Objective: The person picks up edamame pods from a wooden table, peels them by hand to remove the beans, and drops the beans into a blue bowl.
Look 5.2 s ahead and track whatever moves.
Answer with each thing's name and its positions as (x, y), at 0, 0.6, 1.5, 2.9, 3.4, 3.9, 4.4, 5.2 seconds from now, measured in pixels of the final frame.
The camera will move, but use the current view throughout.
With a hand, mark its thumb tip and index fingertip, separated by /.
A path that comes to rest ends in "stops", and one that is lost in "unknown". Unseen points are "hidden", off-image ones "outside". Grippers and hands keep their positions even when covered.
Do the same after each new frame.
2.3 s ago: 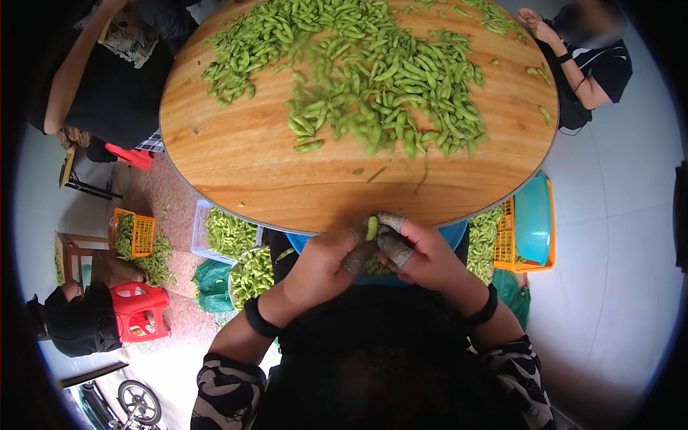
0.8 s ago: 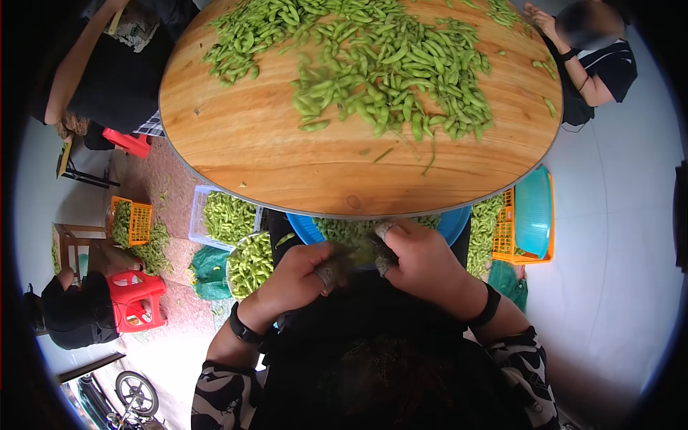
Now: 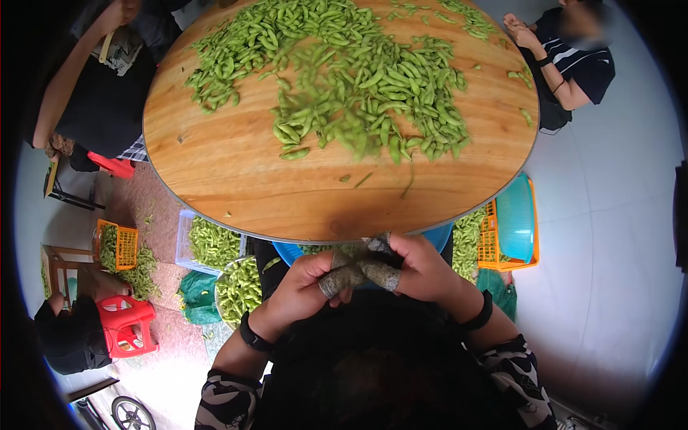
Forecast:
small black peeling blade: (381, 252) (406, 181) (389, 242) (374, 247) (386, 247) (371, 239) (385, 198) (433, 173)
green edamame pod: (349, 258) (257, 270) hidden hidden hidden hidden hidden hidden
green edamame pod: hidden hidden (343, 186) (359, 248) (363, 244) (351, 231) (339, 219) hidden
left hand: (350, 273)/(354, 280) (250, 285)/(242, 289) (343, 210)/(359, 205) (346, 260)/(342, 253) (349, 259)/(362, 265) (350, 280)/(360, 274) (337, 250)/(344, 240) (383, 209)/(394, 194)
right hand: (368, 271)/(363, 247) (397, 191)/(410, 175) (385, 249)/(382, 228) (371, 257)/(355, 244) (384, 264)/(364, 251) (375, 261)/(379, 241) (397, 211)/(391, 190) (414, 187)/(405, 185)

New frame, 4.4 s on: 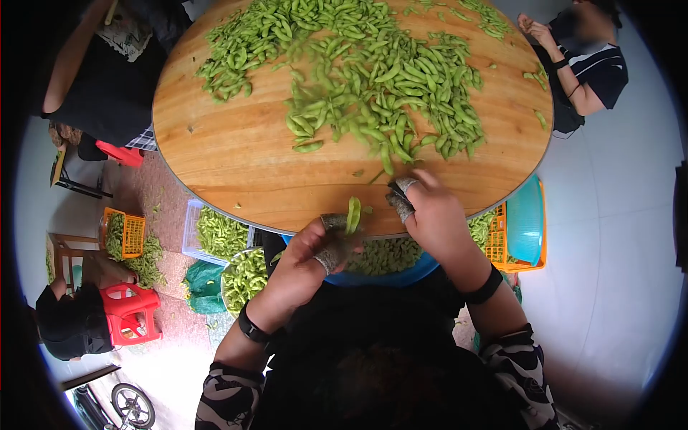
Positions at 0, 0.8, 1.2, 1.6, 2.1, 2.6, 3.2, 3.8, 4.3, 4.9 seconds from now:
small black peeling blade: (399, 195) (450, 173) (411, 200) (366, 211) (392, 230) (410, 236) (389, 237) (387, 231) (387, 230) (383, 234)
edamame pods on a stem: hidden (399, 179) (364, 175) (316, 182) (345, 198) (370, 231) (343, 213) (351, 222) stops
left hand: (349, 246)/(357, 237) (398, 207)/(409, 191) (358, 195)/(373, 194) (309, 202)/(328, 192) (350, 223)/(362, 216) (359, 243)/(369, 231) (360, 241)/(356, 226) (357, 242)/(352, 228) (358, 237)/(357, 221) (351, 245)/(362, 229)
right hand: (410, 209)/(405, 187) (430, 186)/(421, 183) (410, 215)/(411, 196) (375, 226)/(369, 205) (369, 255)/(377, 227) (384, 242)/(385, 223) (383, 250)/(372, 218) (378, 247)/(364, 219) (385, 249)/(367, 217) (385, 241)/(367, 240)

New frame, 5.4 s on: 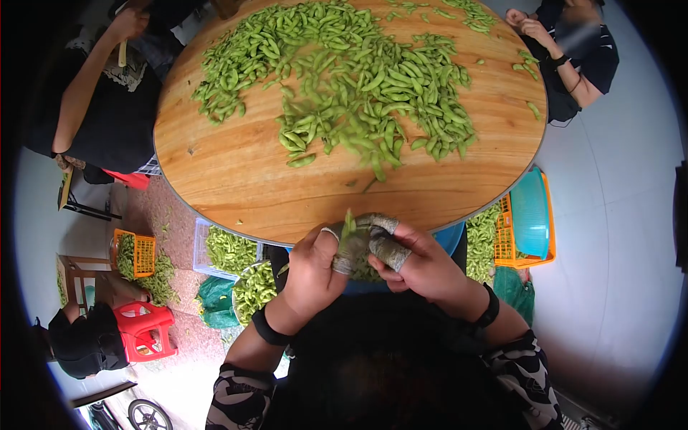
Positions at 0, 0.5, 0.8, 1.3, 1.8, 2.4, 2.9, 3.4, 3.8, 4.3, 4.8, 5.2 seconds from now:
small black peeling blade: (380, 235) (382, 241) (389, 251) (386, 261) (392, 242) (376, 263) (403, 163) (402, 222) (387, 230) (380, 246) (382, 245) (390, 248)
edamame pods on a stem: (349, 226) (351, 236) (357, 264) (358, 262) (341, 242) (321, 253) hidden hidden hidden hidden hidden hidden
green edamame pod: hidden hidden hidden hidden hidden hidden hidden (357, 217) (363, 222) (362, 251) (361, 237) (369, 263)
left hand: (348, 248)/(347, 234) (351, 259)/(357, 252) (361, 289)/(373, 284) (362, 284)/(371, 271) (353, 258)/(363, 241) (331, 275)/(339, 267) (255, 298)/(237, 273) (363, 241)/(368, 217) (365, 255)/(371, 231) (349, 264)/(354, 247) (359, 252)/(348, 243) (360, 274)/(371, 261)
right hand: (375, 246)/(359, 233) (376, 245)/(371, 224) (376, 275)/(370, 273) (373, 285)/(369, 264) (369, 256)/(367, 240) (376, 273)/(377, 257) (402, 170)/(409, 159) (385, 240)/(383, 227) (386, 255)/(372, 222) (388, 262)/(363, 253) (384, 262)/(366, 245) (386, 262)/(385, 241)

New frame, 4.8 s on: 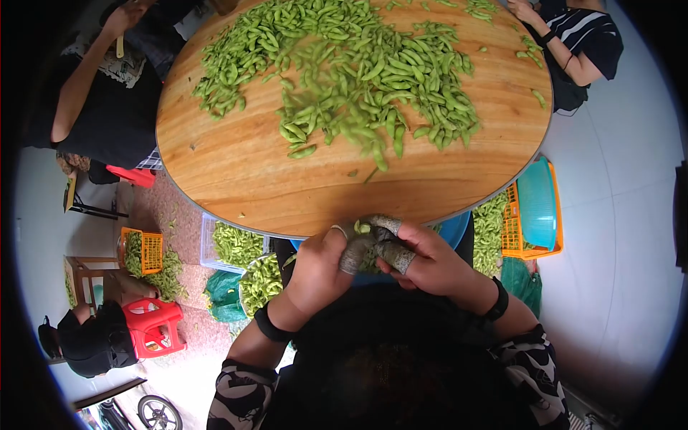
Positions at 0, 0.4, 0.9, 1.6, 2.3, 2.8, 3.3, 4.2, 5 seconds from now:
small black peeling blade: (384, 235) (393, 239) (387, 243) (382, 158) (404, 227) (391, 247) (389, 243) hidden (382, 240)
green edamame pod: (362, 228) (371, 254) (351, 230) hidden hidden hidden hidden hidden hidden
green edamame pod: hidden hidden hidden hidden (376, 222) (372, 249) (369, 236) (342, 230) (367, 235)
left hand: (361, 243)/(349, 234) (362, 266)/(373, 252) (351, 251)/(350, 229) (256, 304)/(246, 282) (366, 251)/(377, 229) (362, 261)/(370, 253) (352, 256)/(352, 248) (348, 246)/(359, 240) (360, 256)/(362, 250)
right hand: (386, 254)/(367, 236) (388, 253)/(388, 232) (369, 263)/(371, 241) (393, 181)/(393, 154) (401, 253)/(388, 217) (391, 265)/(368, 240) (391, 259)/(374, 238) (391, 278)/(363, 258) (384, 253)/(368, 239)

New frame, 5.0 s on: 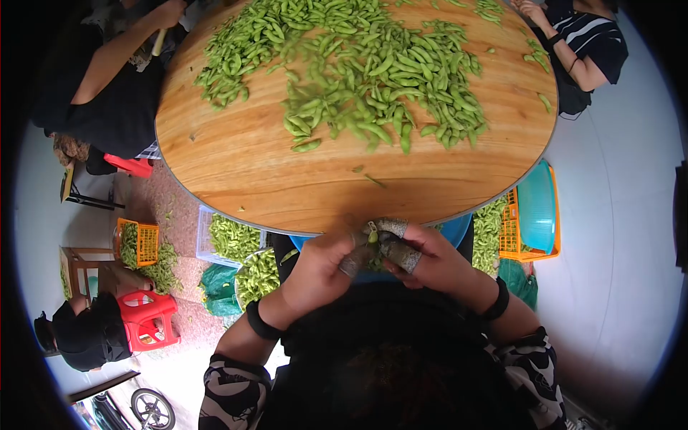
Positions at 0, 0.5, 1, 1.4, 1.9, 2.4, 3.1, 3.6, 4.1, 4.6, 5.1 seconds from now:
small black peeling blade: (387, 239) (385, 237) (398, 229) (398, 241) (380, 241) (412, 137) (392, 218) (389, 224) (386, 232) (397, 235) (389, 246)
green edamame pod: (372, 233) (369, 235) (365, 244) (364, 256) hidden hidden hidden hidden hidden hidden hidden
green edamame pod: hidden hidden hidden hidden hidden hidden (368, 215) (369, 223) (367, 237) (372, 231) (365, 251)
left hand: (364, 254)/(366, 248) (354, 243)/(356, 231) (354, 239)/(372, 241) (353, 257)/(375, 268) (367, 260)/(377, 256) (254, 295)/(244, 282) (371, 236)/(374, 221) (367, 242)/(367, 228) (369, 254)/(366, 247) (365, 259)/(372, 254) (351, 269)/(356, 267)
right hand: (389, 252)/(373, 237) (383, 255)/(370, 247) (394, 248)/(376, 234) (379, 263)/(367, 238) (378, 258)/(375, 234) (407, 155)/(419, 133) (391, 241)/(376, 209) (391, 237)/(371, 204) (382, 241)/(366, 238) (400, 255)/(387, 248) (386, 262)/(390, 240)

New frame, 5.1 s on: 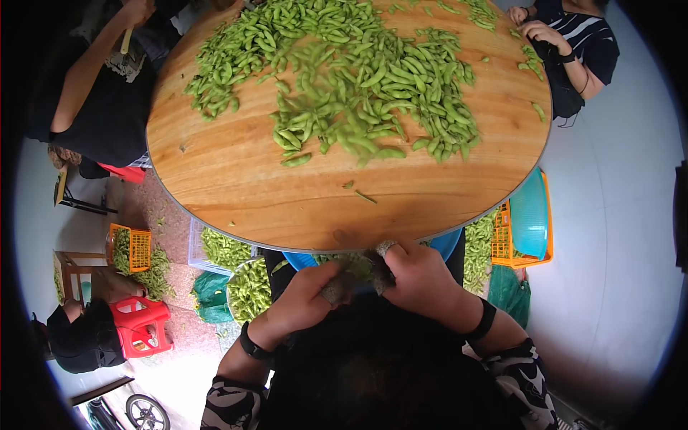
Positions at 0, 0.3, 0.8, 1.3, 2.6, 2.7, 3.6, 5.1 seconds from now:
small black peeling blade: (380, 263) (368, 262) (378, 270) hidden (384, 241) (380, 239) (380, 252) (403, 106)
green edamame pod: (356, 268) (344, 264) (326, 275) (309, 285) hidden hidden hidden hidden
left hand: (342, 285)/(347, 283) (338, 280)/(337, 277) (346, 269)/(354, 269) (295, 285)/(292, 288) (351, 249)/(360, 239) (350, 258)/(357, 244) (349, 265)/(353, 249) (251, 296)/(239, 280)
right hand: (377, 279)/(380, 257) (361, 276)/(365, 255) (357, 280)/(363, 258) (376, 277)/(385, 259) (387, 261)/(366, 229) (391, 271)/(365, 239) (386, 270)/(371, 255) (398, 119)/(404, 106)

